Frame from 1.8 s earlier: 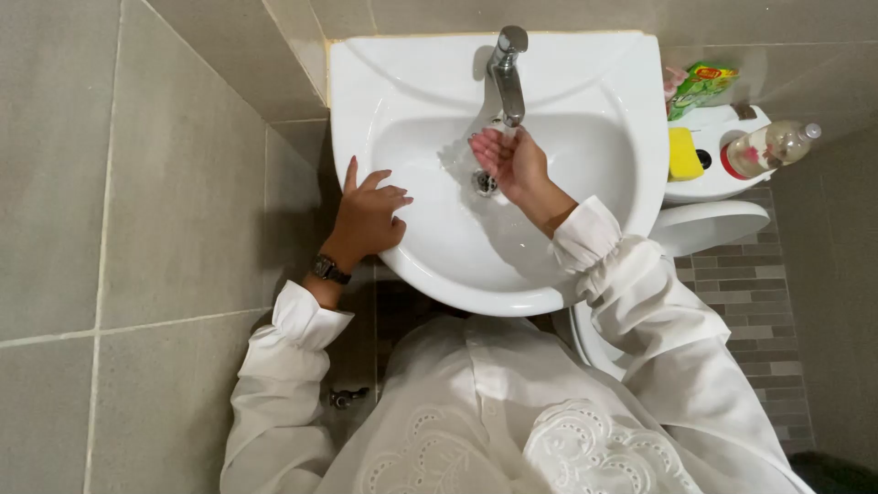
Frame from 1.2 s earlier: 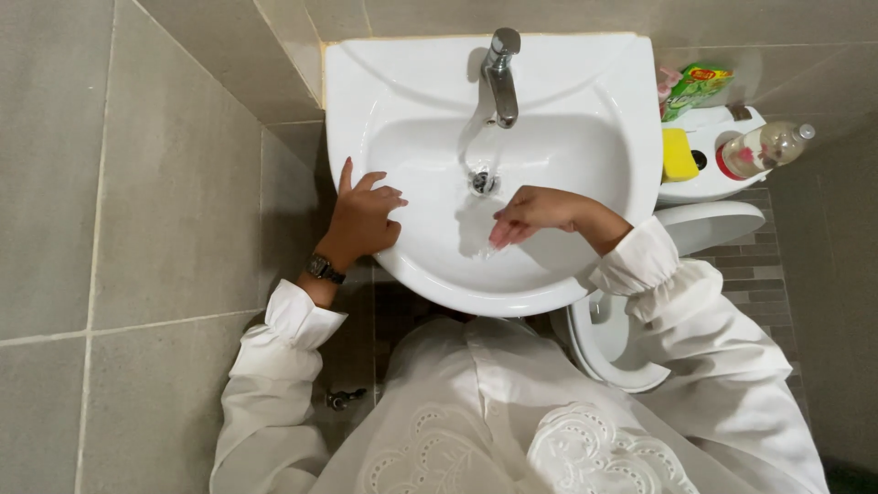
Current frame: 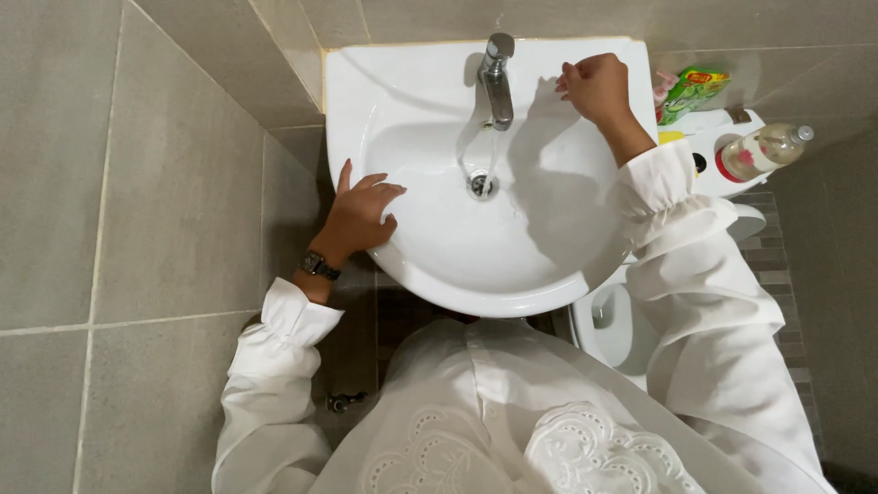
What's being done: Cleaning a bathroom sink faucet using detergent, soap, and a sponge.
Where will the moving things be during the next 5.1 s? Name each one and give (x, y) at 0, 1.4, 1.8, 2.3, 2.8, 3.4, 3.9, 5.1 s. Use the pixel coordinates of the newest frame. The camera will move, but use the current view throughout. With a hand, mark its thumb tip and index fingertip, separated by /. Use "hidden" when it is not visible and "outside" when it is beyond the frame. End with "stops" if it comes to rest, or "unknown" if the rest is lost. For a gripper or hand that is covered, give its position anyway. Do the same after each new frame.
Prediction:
chrome faucet lever: (501, 45) (501, 45) (501, 45) (501, 45) (501, 45) (501, 45) (474, 32) (459, 36)
left hand: (388, 216)/(402, 191) (410, 96)/(448, 69) (408, 108)/(445, 73) (413, 156)/(423, 95) (392, 159)/(408, 130) (404, 173)/(420, 147) (415, 176)/(428, 153) (432, 173)/(443, 155)
right hand: (559, 64)/(556, 83) (509, 110)/(493, 114) (490, 123)/(468, 135) (433, 124)/(424, 114) (486, 117)/(469, 118) (478, 113)/(459, 128) (478, 49)/(476, 0) (545, 88)/(513, 91)

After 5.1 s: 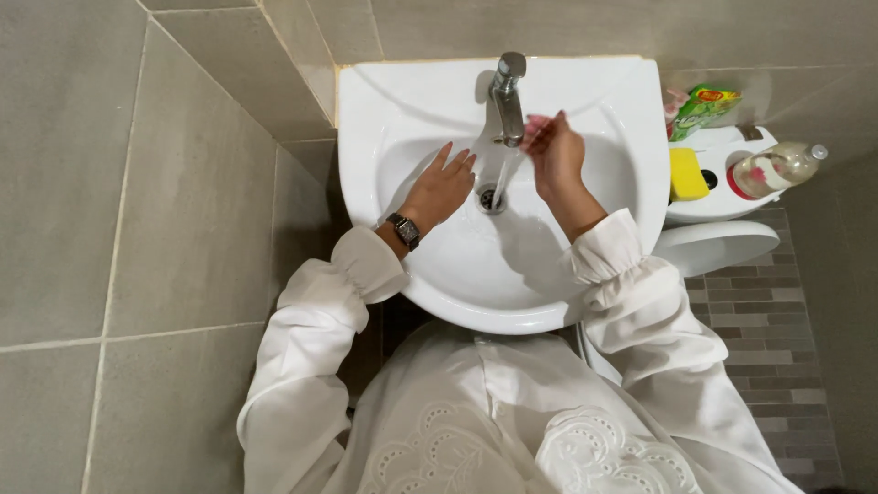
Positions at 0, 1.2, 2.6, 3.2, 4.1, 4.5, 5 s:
left hand: (458, 189)/(469, 172) (463, 193)/(471, 189) (468, 195)/(484, 182) (421, 240)/(402, 231) (410, 227)/(398, 179) (416, 246)/(406, 214) (434, 275)/(412, 251)
right hand: (574, 108)/(541, 111) (503, 139)/(481, 158) (551, 160)/(556, 184) (513, 148)/(496, 160) (491, 150)/(463, 158) (491, 141)/(465, 145) (522, 135)/(492, 148)

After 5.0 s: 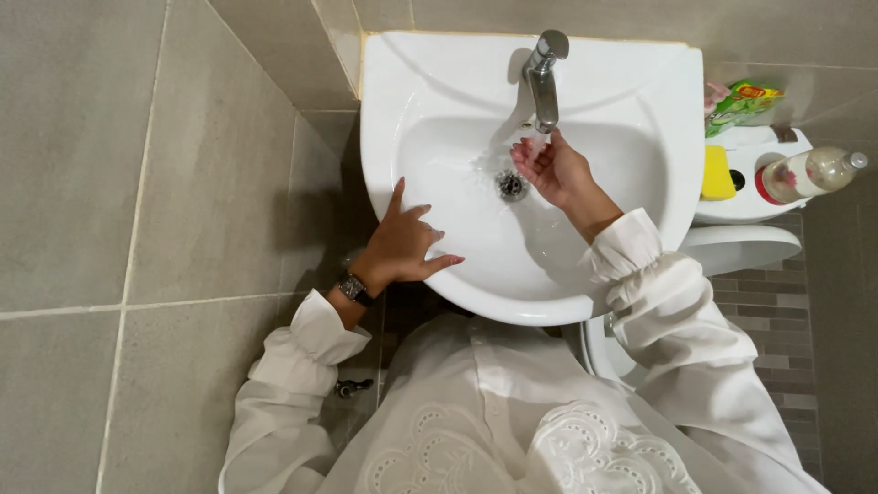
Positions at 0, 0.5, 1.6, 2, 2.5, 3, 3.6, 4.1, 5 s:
left hand: (455, 265)/(434, 238) (458, 268)/(428, 253) (466, 280)/(446, 256) (465, 278)/(449, 255) (468, 281)/(451, 252) (466, 283)/(443, 253) (487, 170)/(477, 115) (462, 87)/(446, 44) (409, 254)/(426, 239)
right hand: (556, 131)/(525, 141) (486, 217)/(477, 235) (540, 129)/(515, 142) (561, 259)/(560, 275) (534, 126)/(509, 144) (535, 142)/(518, 159) (570, 128)/(558, 107) (605, 90)/(646, 63) (584, 283)/(577, 280)

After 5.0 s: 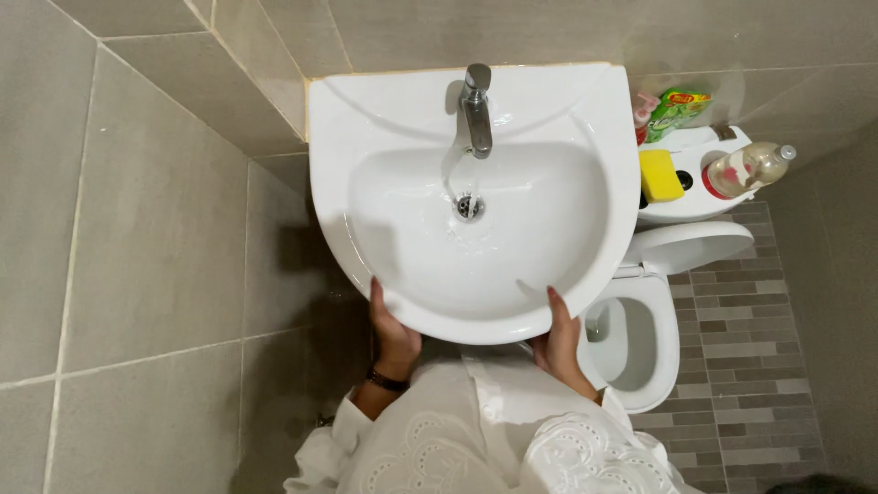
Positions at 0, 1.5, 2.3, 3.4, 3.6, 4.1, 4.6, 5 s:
red soap pump bottle: (641, 117) (641, 117) (641, 117) (658, 110) (658, 110) (690, 150) (542, 193) (496, 196)
chrome faucet lever: (477, 77) (476, 73) (467, 77) (482, 63) (482, 63) (482, 63) (486, 68) (501, 82)
left hand: (374, 283)/(391, 264) (479, 97)/(475, 47) (468, 128)/(473, 89) (409, 191)/(390, 154) (407, 186)/(390, 149) (453, 128)/(453, 85) (494, 89)/(496, 62) (499, 104)/(501, 78)
right hand: (550, 293)/(546, 288) (513, 173)/(526, 145) (591, 179)/(629, 150) (621, 110)/(659, 113) (629, 117)/(669, 112) (672, 158)/(697, 133) (525, 222)/(520, 155) (491, 216)/(473, 172)

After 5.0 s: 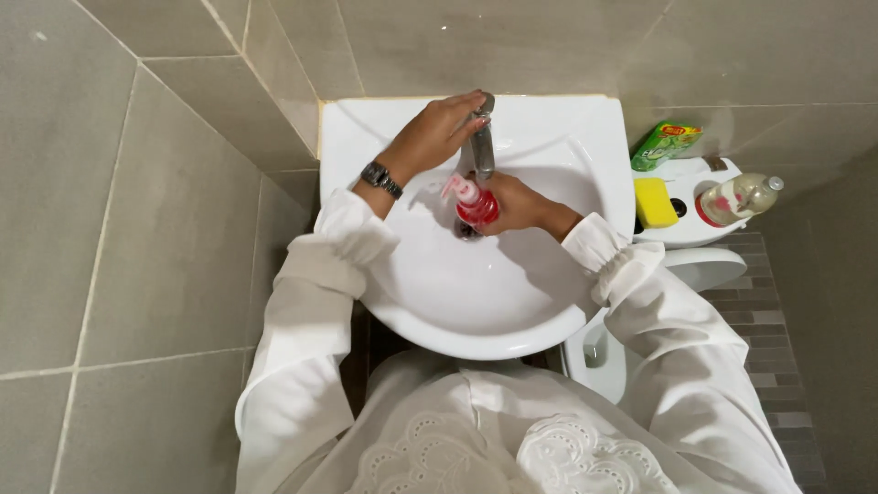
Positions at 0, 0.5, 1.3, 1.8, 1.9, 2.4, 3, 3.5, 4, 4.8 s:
red soap pump bottle: (477, 207) (477, 213) (497, 214) (531, 187) (534, 185) (483, 173) (442, 171) (432, 187) (413, 149) (443, 91)
chrome faucet lever: (483, 104) (483, 103) (478, 102) (480, 101) (479, 103) (470, 118) (470, 118) (470, 118) hidden hidden
left hand: (481, 124)/(483, 101) (462, 152)/(465, 119) (477, 133)/(490, 102) (468, 141)/(488, 105) (471, 144)/(486, 104) (517, 214)/(474, 147) (468, 192)/(440, 135) (434, 202)/(445, 141) (412, 175)/(417, 107) (430, 122)/(435, 82)
right hand: (477, 231)/(459, 189) (478, 236)/(454, 188) (501, 243)/(487, 197) (521, 216)/(533, 168) (519, 210)/(534, 161) (457, 190)/(497, 148) (445, 97)/(466, 92) (446, 96)/(427, 57) (430, 164)/(412, 107) (444, 116)/(458, 62)

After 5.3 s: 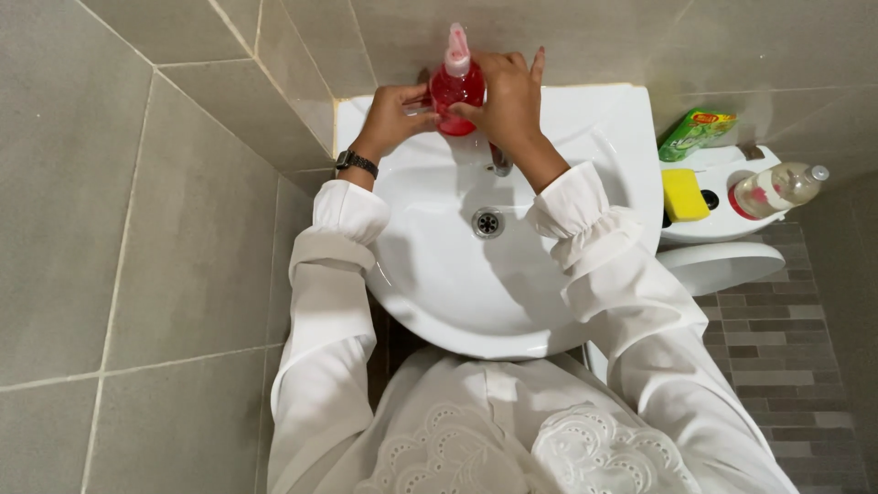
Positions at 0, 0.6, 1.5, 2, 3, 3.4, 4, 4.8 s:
chrome faucet lever: hidden hidden hidden (489, 117) (501, 97) (501, 97) (501, 97) (488, 107)
left hand: (442, 119)/(443, 91) (452, 118)/(436, 66) (448, 124)/(428, 69) (484, 189)/(490, 186) (483, 200)/(487, 204) (498, 194)/(504, 194) (433, 124)/(427, 119) (509, 149)/(511, 104)
right hand: (454, 108)/(467, 53) (441, 55)/(445, 44) (452, 64)/(465, 27) (483, 150)/(481, 115) (504, 171)/(484, 184) (516, 135)/(497, 168) (596, 66)/(568, 97) (598, 168)/(586, 151)

